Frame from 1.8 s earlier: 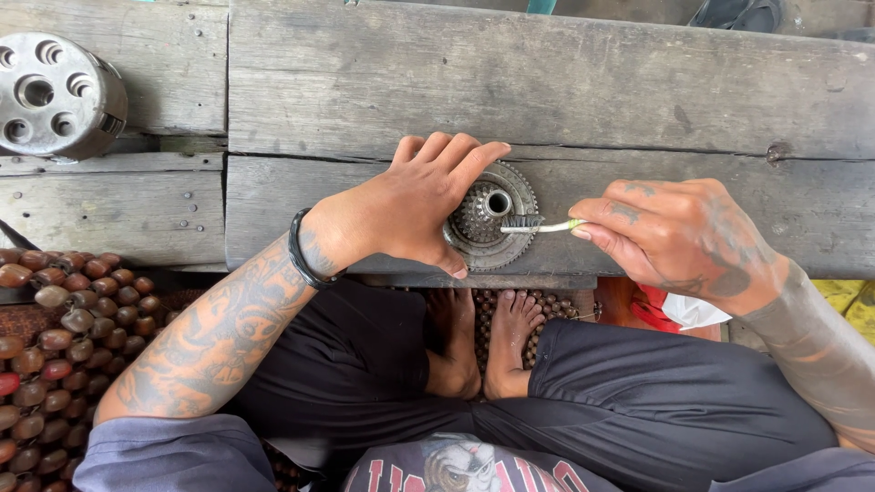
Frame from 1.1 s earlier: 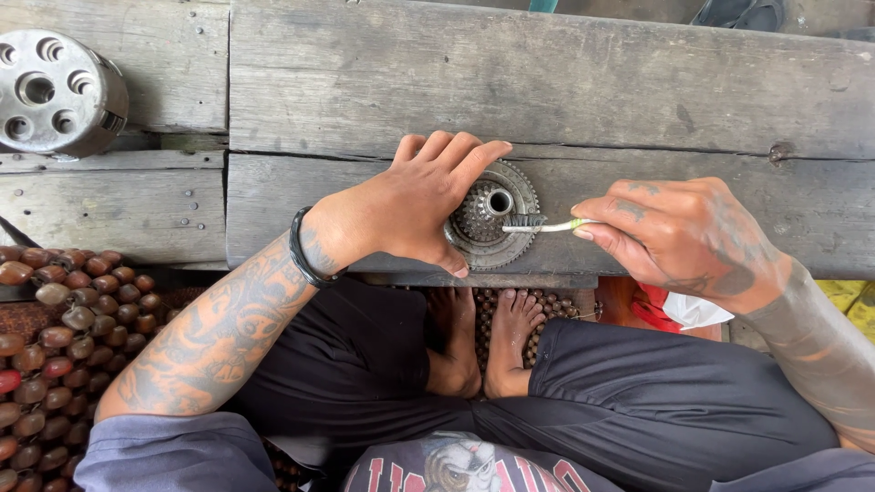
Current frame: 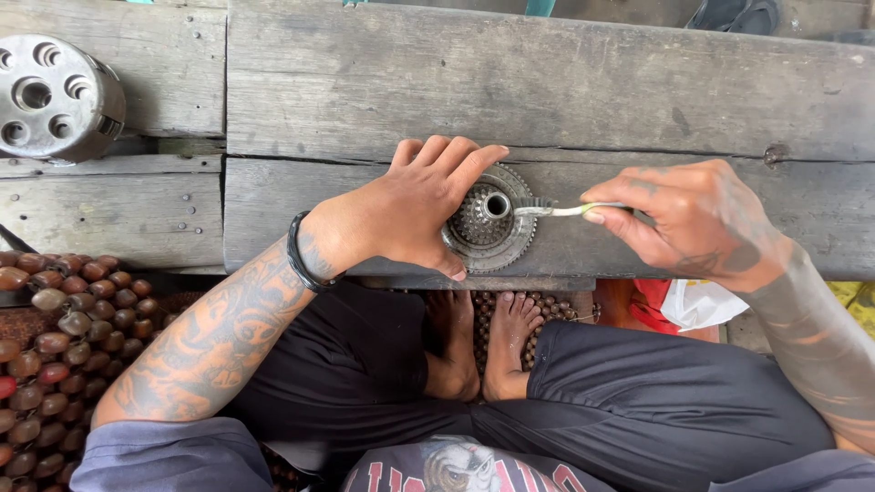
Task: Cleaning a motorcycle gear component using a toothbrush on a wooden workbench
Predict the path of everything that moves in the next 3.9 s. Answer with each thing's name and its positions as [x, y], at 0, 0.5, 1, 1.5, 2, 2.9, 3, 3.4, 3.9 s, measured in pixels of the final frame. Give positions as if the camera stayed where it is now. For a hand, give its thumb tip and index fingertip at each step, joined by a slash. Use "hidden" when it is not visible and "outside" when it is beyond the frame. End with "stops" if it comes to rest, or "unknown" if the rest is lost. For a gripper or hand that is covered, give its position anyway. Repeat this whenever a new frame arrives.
white and green toothbrush: [591, 208] [575, 222] [575, 223] [565, 237] [560, 230] [558, 233] [558, 231] [550, 234] [544, 239]
left hand: [456, 286]/[505, 154] [456, 286]/[505, 153] [456, 287]/[505, 152] [455, 284]/[502, 149] [463, 288]/[496, 144] [473, 286]/[486, 144] [474, 287]/[487, 144] [482, 285]/[478, 130] [429, 278]/[467, 158]
right hand: [596, 211]/[588, 201] [580, 229]/[575, 214] [580, 228]/[573, 218] [570, 243]/[562, 234] [566, 233]/[561, 222] [563, 233]/[562, 226] [564, 230]/[565, 221] [557, 235]/[556, 226] [551, 239]/[549, 233]

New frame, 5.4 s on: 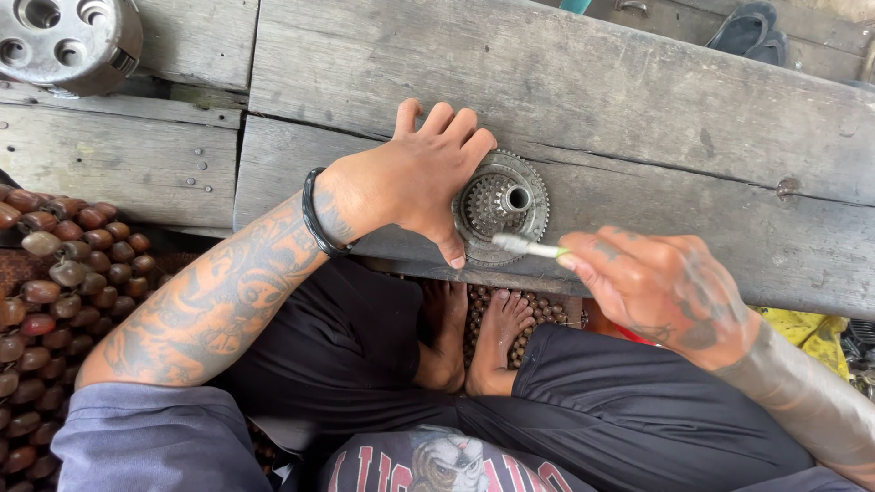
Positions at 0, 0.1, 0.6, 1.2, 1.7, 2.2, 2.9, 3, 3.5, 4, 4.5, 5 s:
white and green toothbrush: [563, 253] [565, 250] [577, 246] [613, 228] [583, 238] [592, 229] [545, 239] [552, 240] [601, 220] [616, 224] [616, 221] [590, 233]
right hand: [576, 263]/[567, 248] [572, 261]/[563, 245] [583, 252]/[578, 238] [617, 236]/[610, 220] [588, 242]/[582, 231] [599, 234]/[594, 227] [549, 243]/[548, 231] [558, 246]/[561, 237] [614, 229]/[603, 214] [619, 227]/[618, 225] [617, 230]/[611, 218] [586, 240]/[577, 233]

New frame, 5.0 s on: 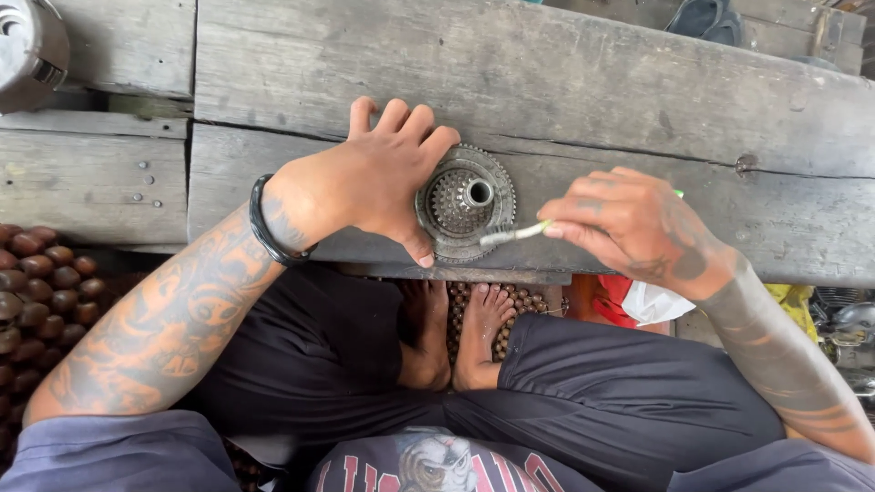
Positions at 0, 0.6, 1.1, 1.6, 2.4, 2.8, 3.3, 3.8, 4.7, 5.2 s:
white and green toothbrush: [555, 223] [556, 216] [565, 207] [563, 209] [562, 209] [563, 206] [571, 203] [564, 206] [557, 200] [579, 181]
left hand: [424, 271]/[445, 145] [426, 272]/[447, 144] [426, 272]/[448, 146] [424, 273]/[447, 146] [426, 274]/[446, 146] [424, 275]/[447, 146] [424, 269]/[472, 140] [448, 295]/[490, 150] [435, 274]/[495, 148] [435, 274]/[498, 144]
right hand: [552, 230]/[543, 223] [555, 221]/[543, 212] [563, 214]/[553, 202] [560, 214]/[550, 203] [559, 215]/[550, 202] [556, 211]/[551, 198] [565, 209]/[557, 196] [555, 218]/[546, 203] [542, 212]/[547, 199] [569, 189]/[568, 178]

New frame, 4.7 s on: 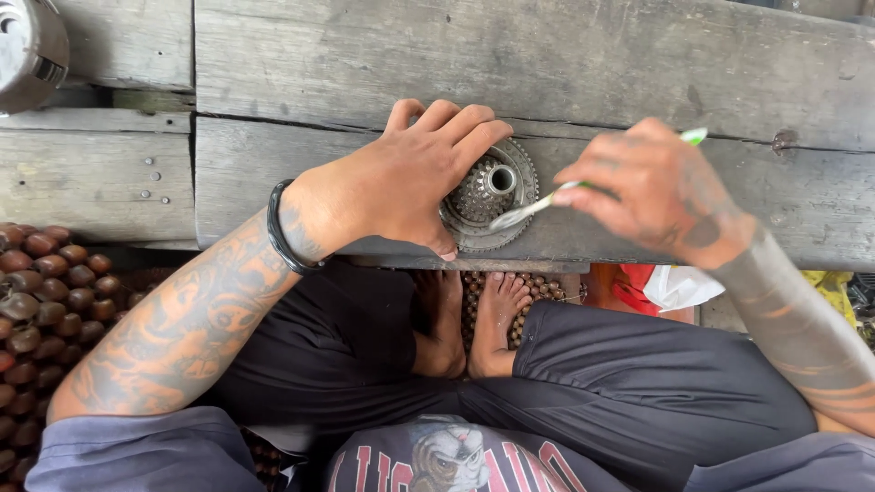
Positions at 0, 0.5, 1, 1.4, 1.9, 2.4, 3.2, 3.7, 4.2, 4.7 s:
white and green toothbrush: [574, 186] [598, 165] [574, 196] [578, 187] [618, 142] [589, 168] [599, 167] [580, 172] [593, 148] [588, 158]
left hand: [446, 265]/[507, 131] [446, 264]/[511, 127] [446, 264]/[512, 125] [462, 271]/[507, 108] [435, 253]/[513, 125] [432, 248]/[501, 109] [471, 274]/[503, 100] [435, 253]/[516, 107] stops
right hand: [558, 199]/[563, 185] [587, 174]/[586, 162] [555, 209]/[552, 192] [558, 204]/[555, 187] [592, 153]/[594, 139] [572, 179]/[564, 162] [567, 180]/[571, 166] [553, 189]/[556, 175] [567, 161]/[568, 142] [564, 168]/[564, 151]

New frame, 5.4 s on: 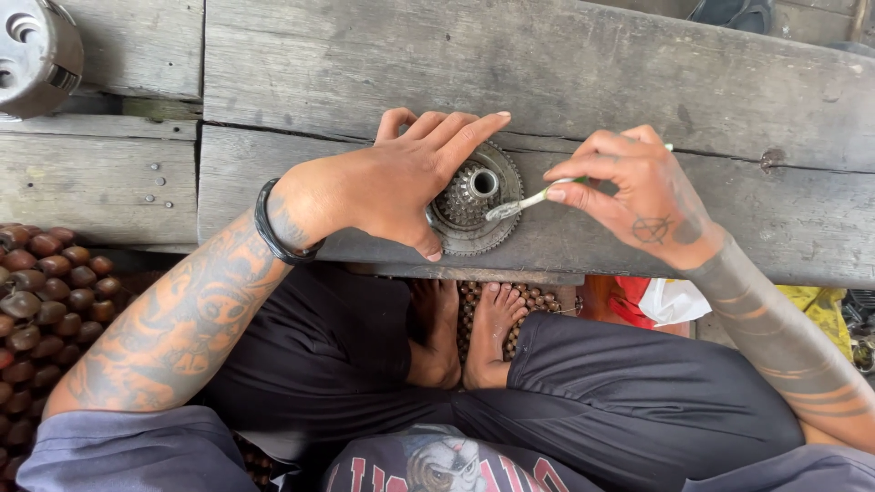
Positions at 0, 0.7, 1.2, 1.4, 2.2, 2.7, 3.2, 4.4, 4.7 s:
white and green toothbrush: [571, 180] [569, 190] [593, 162] [578, 179] [575, 191] [590, 166] [566, 190] [565, 166] [566, 154]
right hand: [554, 194]/[547, 179] [546, 207]/[544, 189] [573, 174]/[570, 162] [556, 196]/[553, 180] [550, 205]/[551, 191] [572, 177]/[574, 167] [548, 203]/[548, 189] [544, 178]/[550, 168] [544, 161]/[547, 154]

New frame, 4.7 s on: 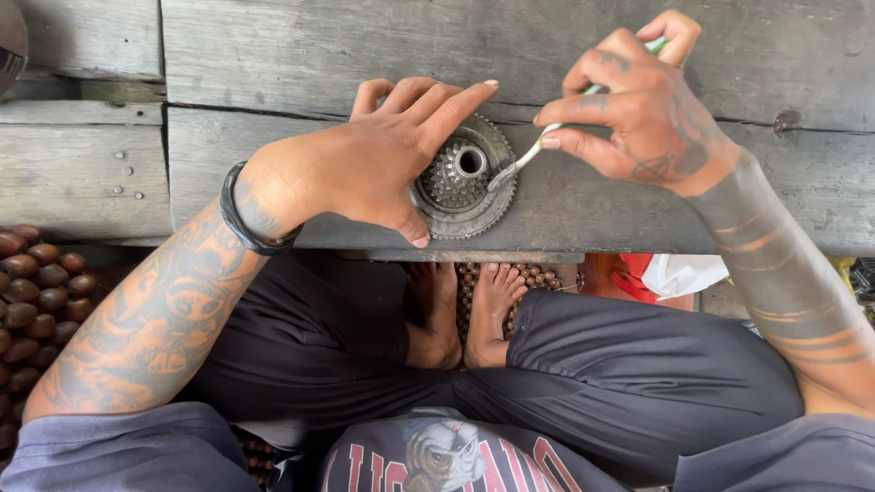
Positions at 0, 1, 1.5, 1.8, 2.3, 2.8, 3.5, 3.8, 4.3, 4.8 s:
white and green toothbrush: [561, 124] [564, 118] [564, 128] [561, 131] [575, 131] [576, 136] [536, 195] [532, 198] [580, 147] [565, 157]
left hand: [416, 252]/[492, 90] [418, 250]/[491, 89] [419, 251]/[490, 88] [420, 251]/[491, 88] [420, 249]/[493, 92] [396, 223]/[494, 114] [420, 261]/[467, 107] [423, 260]/[462, 109] [423, 256]/[463, 112] [395, 243]/[473, 121]
right hand: [537, 134]/[541, 125] [540, 131]/[540, 123] [540, 137]/[543, 133] [535, 141]/[541, 133] [547, 134]/[543, 133] [545, 147]/[551, 131] [505, 204]/[536, 200] [503, 216]/[534, 199] [557, 168]/[590, 158] [545, 184]/[571, 133]

